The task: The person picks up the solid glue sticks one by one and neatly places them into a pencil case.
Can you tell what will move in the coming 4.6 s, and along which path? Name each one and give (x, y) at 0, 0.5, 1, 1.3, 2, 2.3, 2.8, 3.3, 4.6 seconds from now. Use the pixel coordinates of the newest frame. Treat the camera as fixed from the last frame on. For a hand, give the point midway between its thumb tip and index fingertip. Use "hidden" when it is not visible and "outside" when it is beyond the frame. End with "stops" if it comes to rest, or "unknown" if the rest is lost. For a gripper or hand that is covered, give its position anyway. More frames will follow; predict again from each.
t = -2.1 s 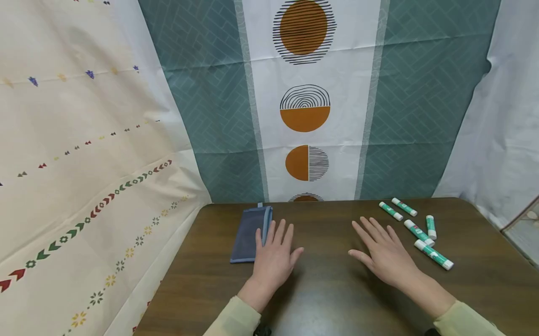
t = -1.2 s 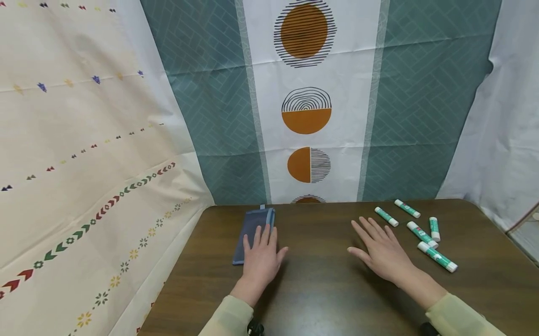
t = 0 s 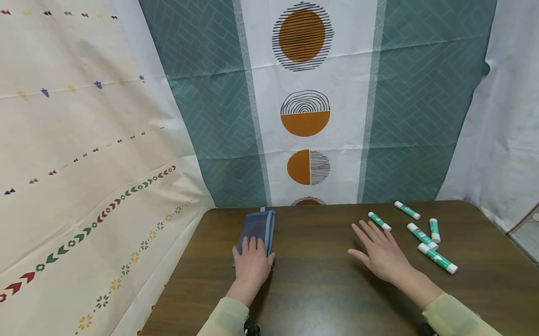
blue mesh pencil case: (255, 239) (255, 239) (257, 239) (257, 240) (273, 239) (281, 240) (291, 239) (296, 238) (307, 237)
left hand: (264, 248) (262, 251) (262, 254) (265, 254) (279, 255) (287, 257) (296, 260) (302, 260) (311, 256)

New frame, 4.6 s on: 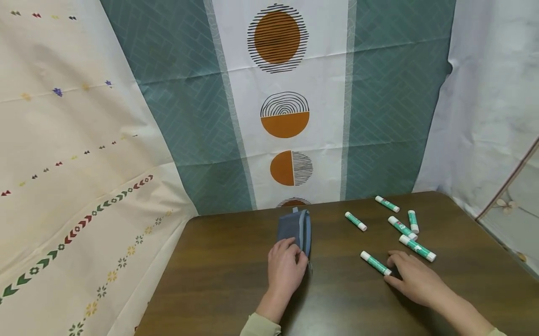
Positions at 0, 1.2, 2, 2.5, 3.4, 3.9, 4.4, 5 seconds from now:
green and white glue stick: (376, 263) (352, 243) (322, 239) (313, 241) (299, 245) (296, 245) (292, 245) (289, 244)
right hand: (385, 275) (362, 251) (332, 245) (323, 244) (310, 248) (307, 247) (302, 247) (300, 247)

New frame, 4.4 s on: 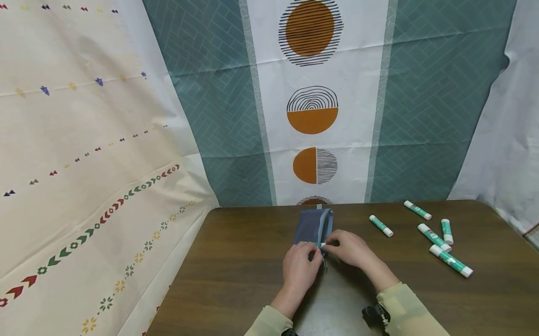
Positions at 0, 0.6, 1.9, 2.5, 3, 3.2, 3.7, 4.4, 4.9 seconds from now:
right hand: (322, 248) (320, 247) (320, 244) (333, 236) (355, 223) (364, 221) (376, 221) (384, 226) (385, 230)

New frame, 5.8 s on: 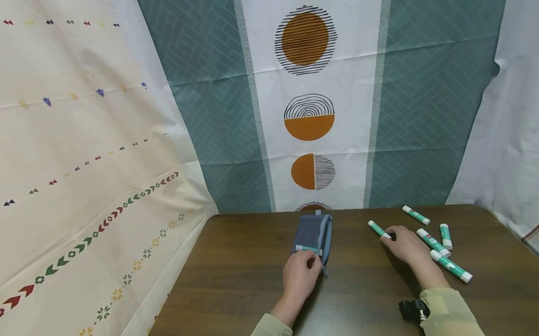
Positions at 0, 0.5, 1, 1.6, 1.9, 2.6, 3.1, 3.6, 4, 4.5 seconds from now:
green and white glue stick: (380, 231) (379, 231) (378, 232) (377, 232) (377, 233) (377, 230) (373, 226) (364, 225) (358, 226) (349, 230)
right hand: (384, 236) (384, 236) (386, 239) (386, 240) (386, 240) (385, 238) (383, 234) (374, 233) (366, 235) (358, 238)

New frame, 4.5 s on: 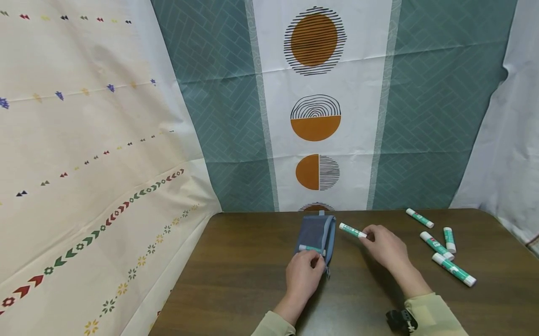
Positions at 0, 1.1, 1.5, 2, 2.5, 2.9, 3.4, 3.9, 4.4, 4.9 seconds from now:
green and white glue stick: (353, 231) (335, 238) (326, 239) (318, 239) (315, 241) (314, 242) stops
right hand: (361, 239) (343, 244) (334, 244) (326, 244) (324, 246) (323, 246) (324, 245) (324, 245) (325, 243) (340, 243)

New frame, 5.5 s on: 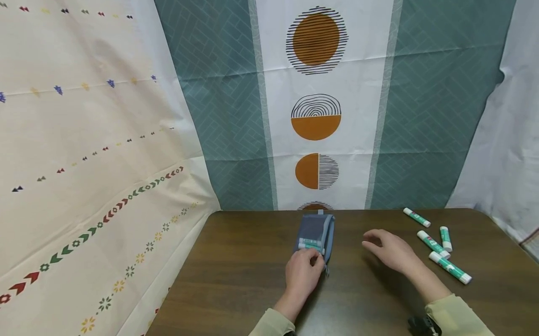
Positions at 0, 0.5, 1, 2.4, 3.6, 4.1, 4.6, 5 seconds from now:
right hand: (362, 242) (384, 243) (406, 246) (447, 267) unknown

